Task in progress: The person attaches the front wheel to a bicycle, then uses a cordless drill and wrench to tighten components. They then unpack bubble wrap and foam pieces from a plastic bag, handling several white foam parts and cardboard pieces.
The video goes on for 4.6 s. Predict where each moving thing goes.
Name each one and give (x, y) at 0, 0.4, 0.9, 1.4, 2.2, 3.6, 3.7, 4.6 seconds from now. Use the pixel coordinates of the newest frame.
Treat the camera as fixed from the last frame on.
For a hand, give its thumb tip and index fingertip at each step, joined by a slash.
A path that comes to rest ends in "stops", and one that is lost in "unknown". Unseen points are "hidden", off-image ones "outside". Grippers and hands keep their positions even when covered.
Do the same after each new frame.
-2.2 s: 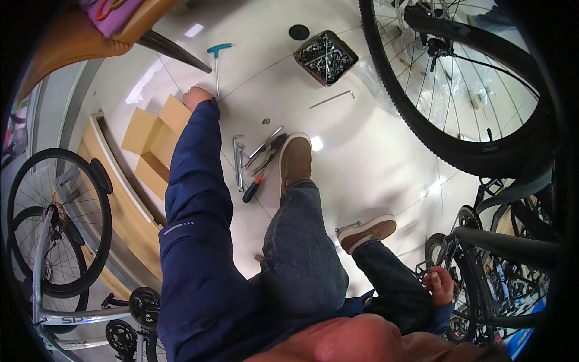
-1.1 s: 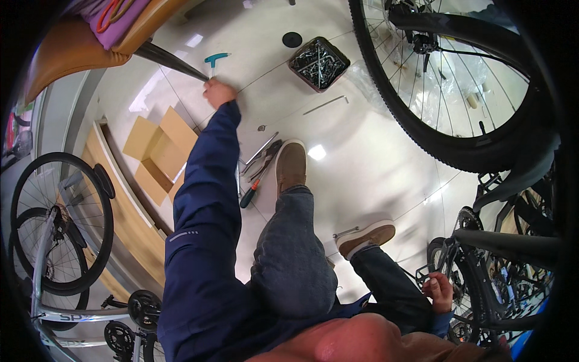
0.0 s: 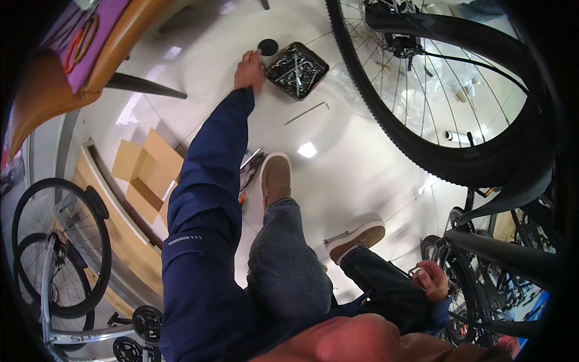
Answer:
black round plastic cap: (268, 47) (265, 54) (233, 102) (239, 130) stops
clear bubble wrap bag: (385, 100) (385, 100) (385, 100) (385, 100) (385, 100) (385, 100) (385, 100) (386, 200)
left hand: (260, 68)/(260, 52) (259, 64)/(267, 52) (236, 111)/(234, 106) (330, 172)/(333, 161) (338, 200)/(336, 194) (327, 192)/(326, 190) (324, 191)/(323, 189) (355, 195)/(357, 175)
right hand: (420, 271)/(419, 266) (423, 266)/(421, 263) (421, 276)/(419, 273) (405, 253)/(405, 244) (382, 120)/(393, 113) (419, 113)/(419, 100) (419, 100)/(416, 87) (354, 201)/(360, 191)

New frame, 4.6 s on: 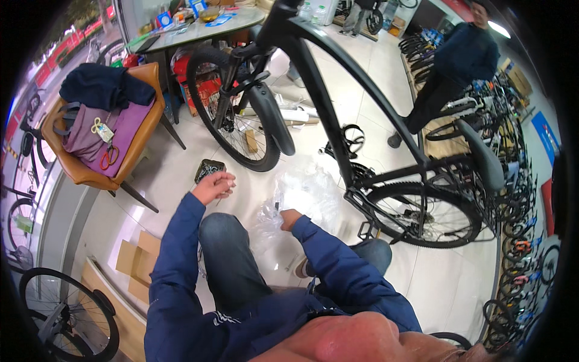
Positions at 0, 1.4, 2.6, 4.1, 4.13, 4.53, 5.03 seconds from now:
clear bubble wrap bag: (294, 206) (289, 250) (279, 211) (279, 234) (278, 234) (291, 219) (285, 222)
left hand: (231, 183)/(234, 181) (243, 214)/(240, 214) (257, 199)/(258, 192) (263, 201)/(262, 200) (263, 201)/(264, 200) (278, 226)/(281, 226) (269, 210)/(270, 201)
right hand: (282, 227)/(283, 219) (300, 249)/(302, 235) (283, 216)/(290, 210) (277, 226)/(274, 209) (275, 228)/(272, 208) (266, 236)/(266, 226) (275, 229)/(273, 214)

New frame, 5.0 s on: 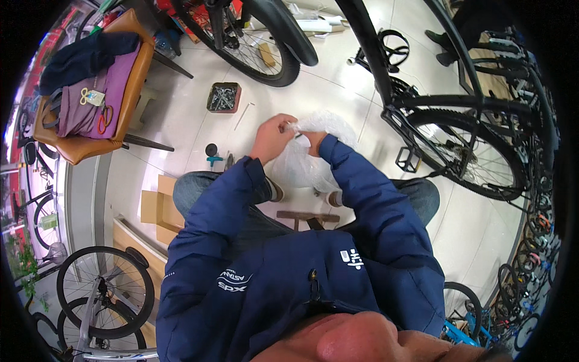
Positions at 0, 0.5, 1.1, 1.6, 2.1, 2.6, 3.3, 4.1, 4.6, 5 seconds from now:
clear bubble wrap bag: (309, 154) (318, 159) (324, 150) (310, 149) (380, 166) (505, 227) hidden hidden (541, 145) (528, 107)
left hand: (293, 132)/(293, 122) (297, 135)/(301, 122) (275, 143)/(275, 137) (264, 122)/(251, 129) (309, 149)/(322, 132) (517, 218)/(519, 215) unknown
right hand: (302, 150)/(299, 133) (359, 167)/(356, 159) (375, 147)/(373, 141) (359, 159)/(354, 151) (403, 202)/(400, 199) (486, 281)/(491, 271) unknown

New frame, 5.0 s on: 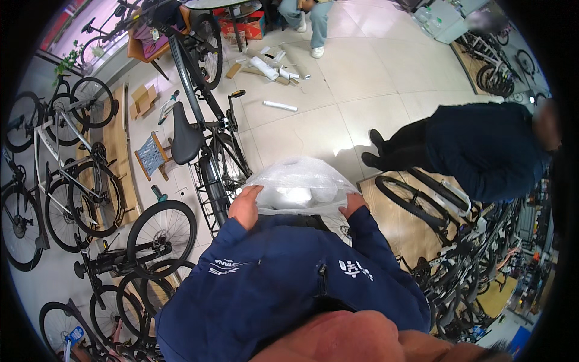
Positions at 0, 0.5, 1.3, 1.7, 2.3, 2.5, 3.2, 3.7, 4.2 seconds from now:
clear bubble wrap bag: (300, 186) (291, 128) (323, 88) (325, 88) (299, 69) (283, 64) (267, 70) (281, 75) (277, 76)
white zip tie: hidden hidden hidden hidden hidden hidden (304, 113) (310, 99) (311, 101)
left hand: (248, 203)/(261, 187) (242, 156)/(249, 138) (296, 104)/(301, 92) (290, 98)/(298, 88) (281, 86)/(282, 74) (274, 79)/(272, 66) (255, 80)/(256, 75) (263, 83)/(265, 77) (262, 80)/(259, 73)
right hand: (338, 208)/(345, 195) (333, 150)/(338, 136) (360, 111)/(362, 104) (359, 110)/(362, 104) (337, 74)/(335, 76) (326, 93)/(326, 95) (307, 118)/(309, 117) (312, 101)/(314, 101) (303, 105)/(306, 104)

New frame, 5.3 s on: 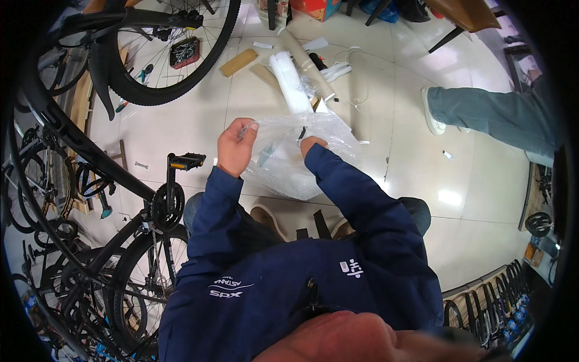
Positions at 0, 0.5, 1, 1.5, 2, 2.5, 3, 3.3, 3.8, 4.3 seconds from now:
clear bubble wrap bag: (291, 156) (304, 153) (298, 156) (332, 153) (331, 149) (327, 147) (326, 145) (324, 145) (317, 151) (320, 145)
bunch of white zip ties: hidden hidden hidden hidden (338, 54) (338, 54) (326, 66) (343, 44) (347, 48) (351, 51)
left hand: (255, 125)/(254, 126) (269, 117)/(268, 117) (272, 118)/(270, 118) (297, 133)/(295, 125) (308, 136)/(306, 129) (294, 145)/(291, 142) (287, 145)/(284, 143) (283, 149)/(279, 147) (280, 170)/(275, 168) (273, 142)/(269, 141)
right hand: (305, 149)/(308, 148) (345, 123)/(342, 112) (314, 131)/(313, 130) (371, 174)/(383, 154) (379, 136)/(385, 136) (343, 102)/(346, 100) (341, 76)/(340, 82) (332, 44)/(331, 40) (328, 43)/(326, 33) (338, 53)/(341, 50)

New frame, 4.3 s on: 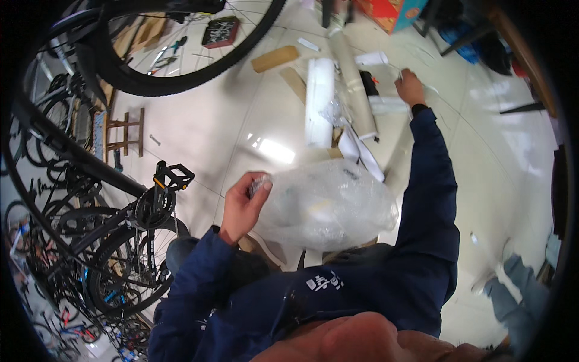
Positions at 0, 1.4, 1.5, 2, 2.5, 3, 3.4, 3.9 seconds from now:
clear bubble wrap bag: (326, 206) (324, 217) (324, 215) (321, 216) (317, 217) (305, 211) (310, 212) (312, 217)
bunch of white zip ties: (414, 81) (299, 225) (279, 235) (278, 233) hidden hidden hidden hidden
crumpled clear plastic scrap: (334, 113) (334, 113) (334, 113) (364, 110) hidden hidden hidden hidden
white foam sleeve: (319, 102) (319, 102) (319, 102) (319, 102) (319, 102) (318, 104) (368, 70) (304, 199)
left hand: (270, 185)/(268, 180) (287, 190)/(289, 186) (286, 190)/(289, 186) (281, 182)/(285, 183) (277, 180)/(283, 183) (270, 176)/(274, 177) (271, 174)/(274, 174) (268, 175)/(276, 180)
right hand: (399, 79)/(403, 76) (325, 198)/(330, 188) (315, 224)/(317, 208) (362, 123)/(365, 107) (320, 201)/(317, 184) (304, 111)/(335, 85) (352, 108)/(381, 74) (332, 207)/(324, 184)

